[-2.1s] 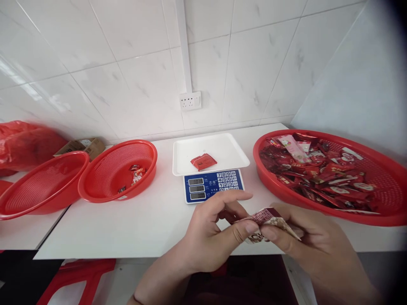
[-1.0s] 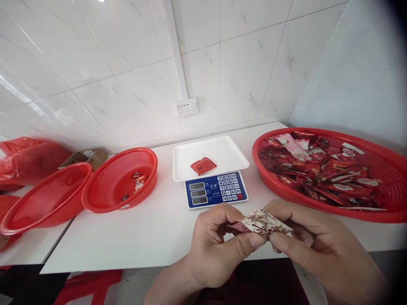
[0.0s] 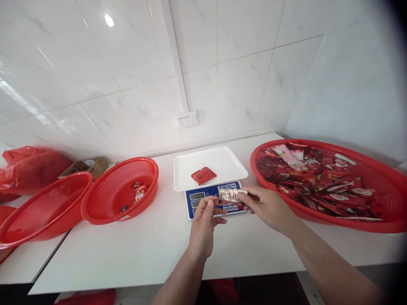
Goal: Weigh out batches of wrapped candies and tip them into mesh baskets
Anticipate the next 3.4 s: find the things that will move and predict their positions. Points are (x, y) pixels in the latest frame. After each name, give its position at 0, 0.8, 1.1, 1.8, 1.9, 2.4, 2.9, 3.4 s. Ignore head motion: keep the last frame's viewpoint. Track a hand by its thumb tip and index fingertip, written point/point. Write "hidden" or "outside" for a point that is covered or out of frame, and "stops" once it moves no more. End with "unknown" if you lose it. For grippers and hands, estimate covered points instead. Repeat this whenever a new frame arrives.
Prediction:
cream and maroon wrapped candy: (230, 197) (221, 167) stops
long pink candy packet: (289, 158) (289, 158) (289, 158) (284, 153) (282, 154) (250, 154) (208, 166) (208, 166)
left hand: (212, 199)/(217, 201) (234, 236)/(236, 235) (232, 233)/(234, 233) (230, 231)/(231, 232) (230, 231)/(231, 232) (229, 234)/(232, 233) (227, 232)/(231, 232) (228, 230)/(231, 231)
right hand: (237, 191)/(238, 201) (311, 190)/(303, 181) (310, 158)/(305, 159) (286, 162)/(288, 157) (284, 164)/(286, 161) (251, 155)/(248, 154) (271, 145)/(268, 133) (279, 173)/(274, 171)

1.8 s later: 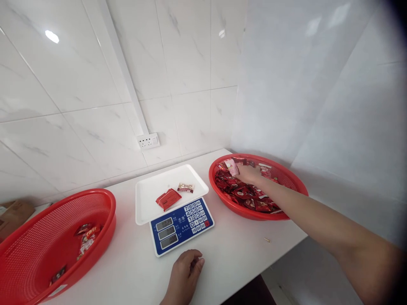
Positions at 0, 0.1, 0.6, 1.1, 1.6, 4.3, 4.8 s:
long pink candy packet: (232, 168) (231, 169) (207, 173) (172, 191) stops
right hand: (235, 175)/(235, 170) (233, 177)/(235, 174) (208, 174)/(206, 172) (221, 162)/(218, 153) (230, 186)/(227, 184) unknown

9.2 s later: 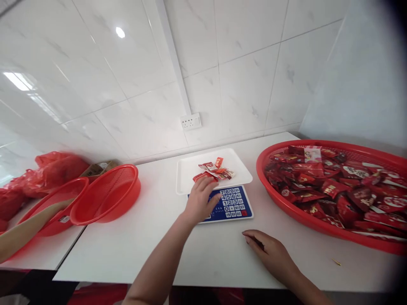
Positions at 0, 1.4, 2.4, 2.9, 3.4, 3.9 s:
small orange-red candy: (219, 162) (219, 162) (219, 162) (209, 159) (171, 160) hidden
left hand: (219, 195)/(219, 184) (195, 184)/(191, 172) (233, 181)/(227, 166) (213, 159)/(212, 160) (170, 153)/(174, 158) (185, 168)/(183, 161)

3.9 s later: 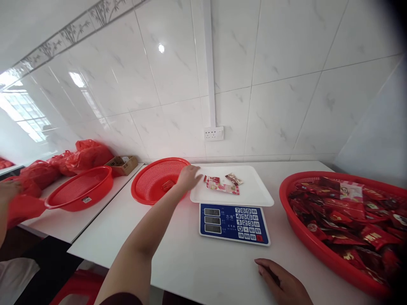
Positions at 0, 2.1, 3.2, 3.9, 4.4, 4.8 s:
dark red candy with white label: hidden hidden hidden (267, 176) (220, 191) (220, 191)
left hand: (203, 175)/(201, 169) (225, 177)/(230, 175) (246, 267)/(245, 269) (245, 271)/(246, 271) stops
right hand: (259, 268)/(254, 262) (261, 267)/(255, 263) (312, 208)/(314, 203) (272, 174)/(270, 177) (304, 216)/(297, 209) unknown

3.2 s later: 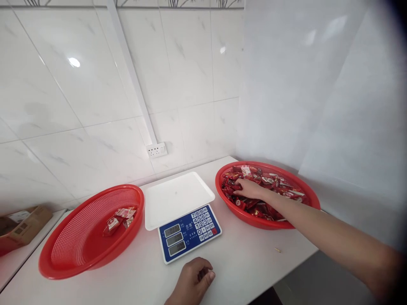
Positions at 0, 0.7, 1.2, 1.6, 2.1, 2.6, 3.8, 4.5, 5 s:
dark red candy with white label: hidden (206, 179) (176, 207) stops
red candy with white label: hidden hidden hidden hidden (232, 189) (187, 203) stops
red candy with round white emblem: hidden hidden hidden hidden hidden (194, 185) (183, 193) stops
left hand: (213, 270)/(214, 272) (214, 274)/(215, 273) (214, 278)/(216, 275) (213, 277)/(215, 274) (213, 278)/(215, 274) (212, 278)/(215, 273) (211, 279)/(215, 276) (210, 272)/(214, 275) (211, 273)/(214, 275)
right hand: (236, 192)/(235, 187) (208, 176)/(208, 178) (233, 199)/(229, 196) unknown

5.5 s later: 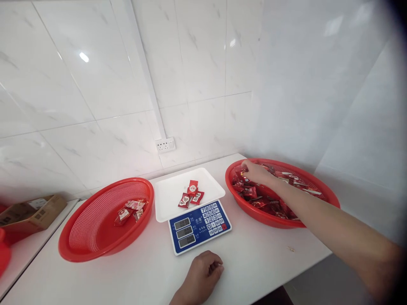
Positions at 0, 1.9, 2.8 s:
red and yellow snack packet: hidden (228, 221) (204, 191)
right hand: (243, 174)/(241, 168) (239, 227)/(239, 231) (271, 188)/(263, 177)

